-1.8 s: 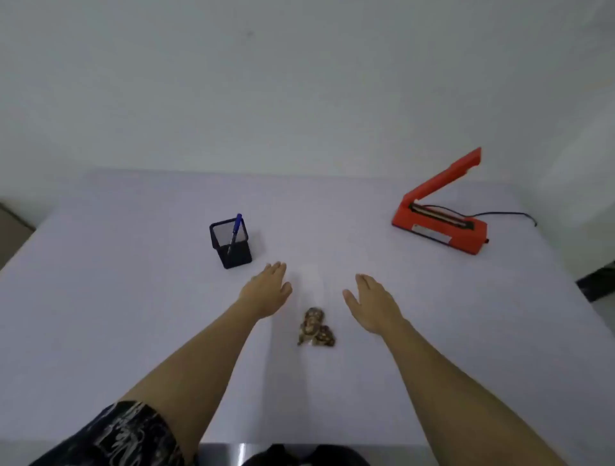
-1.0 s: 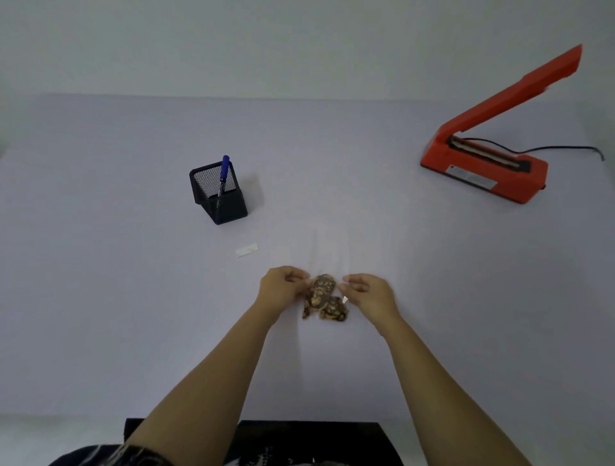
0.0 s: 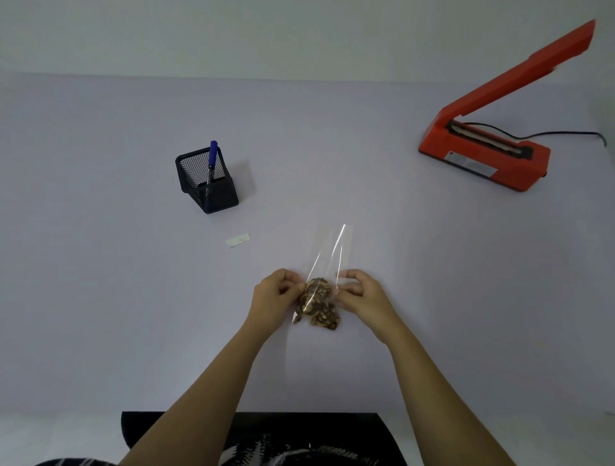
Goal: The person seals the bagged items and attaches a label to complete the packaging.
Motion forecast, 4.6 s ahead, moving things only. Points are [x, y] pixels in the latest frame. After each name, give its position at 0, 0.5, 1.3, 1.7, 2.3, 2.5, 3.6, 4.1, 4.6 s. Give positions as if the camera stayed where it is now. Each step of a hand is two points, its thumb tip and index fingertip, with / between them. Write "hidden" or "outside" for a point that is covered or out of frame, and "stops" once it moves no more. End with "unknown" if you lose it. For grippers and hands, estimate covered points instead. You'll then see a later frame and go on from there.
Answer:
clear plastic bag of nuts: [322, 289] [325, 293] [318, 306] stops
left hand: [300, 286]/[301, 281] [304, 291]/[304, 289] [310, 294]/[311, 289] [309, 294]/[309, 292] [309, 293]/[309, 292] [311, 294]/[309, 296] [301, 292]/[310, 290] [303, 293]/[302, 290] [300, 293]/[299, 292]
right hand: [333, 293]/[335, 279] [333, 297]/[328, 279] [322, 299]/[323, 287] [321, 295]/[321, 288] [328, 298]/[327, 291] [325, 299]/[327, 291] [331, 297]/[327, 291] [327, 292]/[332, 291] [333, 290]/[334, 289]

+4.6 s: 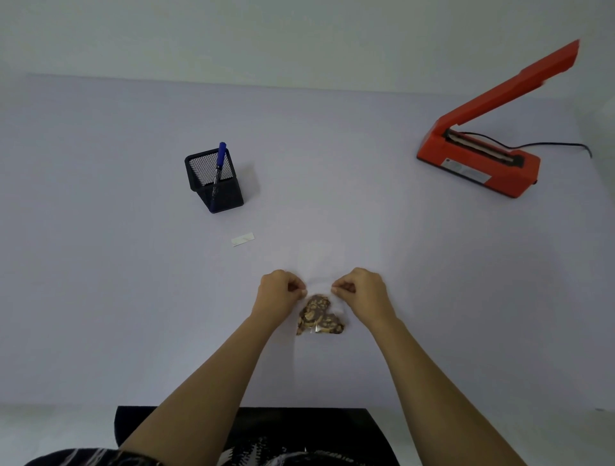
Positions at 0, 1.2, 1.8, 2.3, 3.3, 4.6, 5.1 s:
left hand: [302, 290]/[302, 289] [304, 288]/[310, 264] [310, 289]/[312, 249] [310, 289]/[312, 247] [305, 288]/[323, 284] [309, 280]/[313, 277] [313, 285]/[313, 266]
right hand: [335, 288]/[335, 287] [336, 285]/[333, 272] [338, 273]/[341, 262] [344, 280]/[331, 273] [331, 293]/[335, 275] [329, 285]/[328, 270] [329, 289]/[329, 267]

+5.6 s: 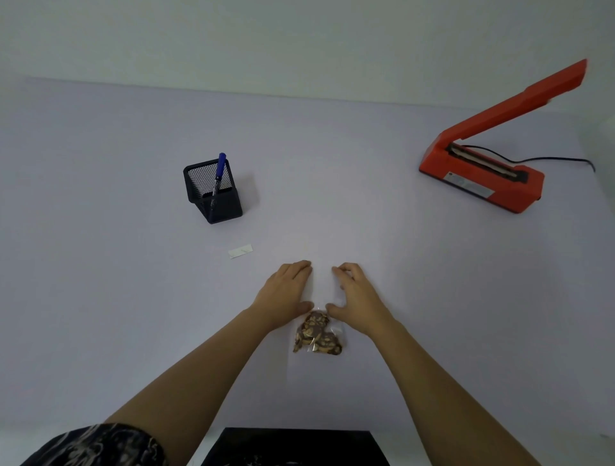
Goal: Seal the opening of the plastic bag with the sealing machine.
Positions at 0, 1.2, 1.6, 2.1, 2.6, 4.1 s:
clear plastic bag of nuts: [319, 317] [319, 319] [319, 320] [320, 320] [319, 322] [428, 283]
left hand: [315, 299]/[310, 259] [314, 301]/[309, 258] [311, 296]/[308, 259] [312, 300]/[310, 260] [316, 301]/[313, 260] [426, 257]/[429, 257]
right hand: [325, 305]/[334, 267] [327, 303]/[335, 264] [328, 303]/[335, 265] [331, 308]/[332, 266] [335, 305]/[329, 268] [477, 236]/[502, 219]

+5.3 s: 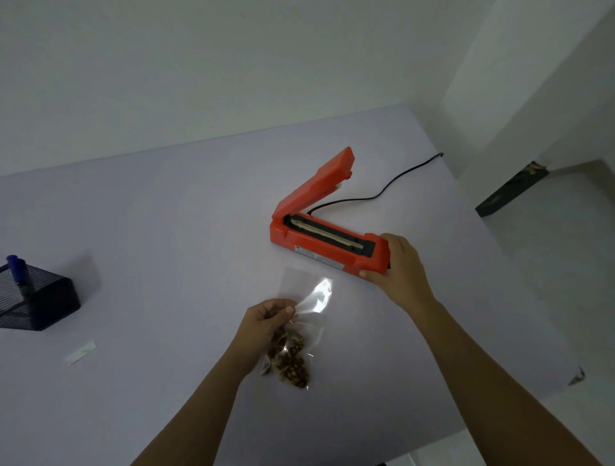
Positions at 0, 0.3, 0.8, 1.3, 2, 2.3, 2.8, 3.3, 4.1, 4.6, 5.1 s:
clear plastic bag of nuts: [294, 338] [294, 340] [302, 317] [310, 295] stops
left hand: [292, 311]/[298, 310] [291, 311]/[298, 310] [301, 287]/[306, 289] [298, 263]/[312, 279] [297, 256]/[309, 268] [298, 255]/[309, 269] [298, 257]/[307, 268] [299, 256]/[309, 268] [300, 256]/[305, 277] [302, 256]/[312, 272] [303, 256]/[310, 275]
right hand: [357, 273]/[377, 235] [363, 285]/[389, 269] [332, 283]/[330, 284] [339, 264]/[336, 268] [373, 153]/[364, 132] [344, 181]/[341, 177] [372, 215]/[364, 199] [369, 229]/[369, 218] [371, 233]/[380, 210] stops

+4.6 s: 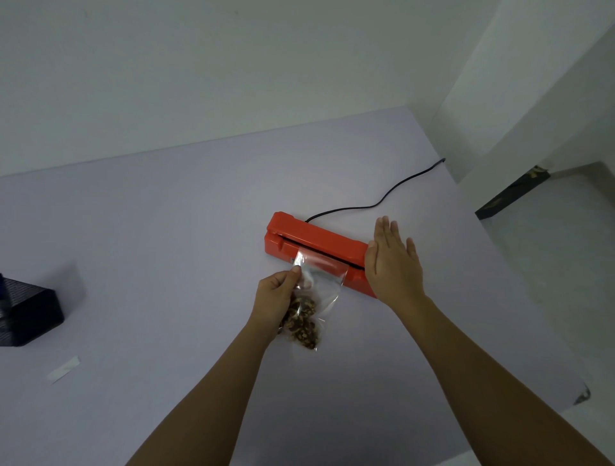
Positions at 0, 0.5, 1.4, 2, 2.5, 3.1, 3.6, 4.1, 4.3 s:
left hand: [300, 267]/[310, 285] [300, 267]/[308, 289] [300, 267]/[309, 287] [301, 268]/[309, 289] [300, 266]/[306, 289] [300, 267]/[306, 289] [301, 267]/[308, 289] [301, 266]/[311, 285] [305, 261]/[310, 271]
right hand: [374, 244]/[383, 219] [376, 245]/[383, 220] [375, 244]/[382, 219] [374, 244]/[383, 219] [378, 220]/[382, 188] [356, 219]/[373, 176] [225, 147]/[241, 102] [277, 144]/[295, 123] [342, 250]/[360, 219]

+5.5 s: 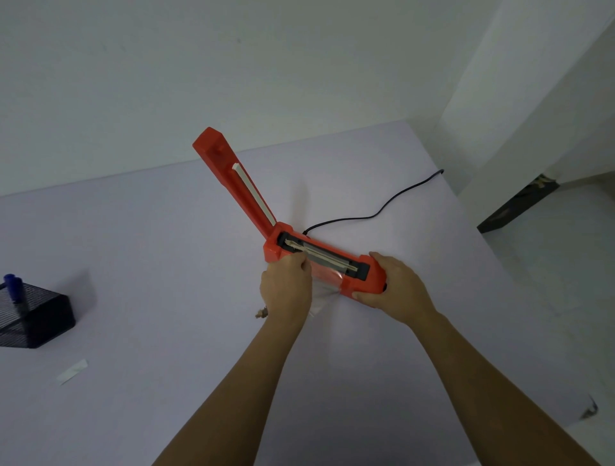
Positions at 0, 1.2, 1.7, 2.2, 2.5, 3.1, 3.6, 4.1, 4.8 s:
clear plastic bag of nuts: [318, 296] [312, 295] [327, 284] [331, 286] [319, 288] [336, 279] [331, 272] [310, 260] [291, 288]
left hand: [298, 261]/[307, 274] [296, 260]/[304, 263] [313, 251]/[317, 251] [325, 251]/[323, 246] [304, 250]/[306, 259] [326, 245]/[325, 250] [325, 235]/[323, 239] [298, 217]/[295, 217] [279, 241]/[283, 249]

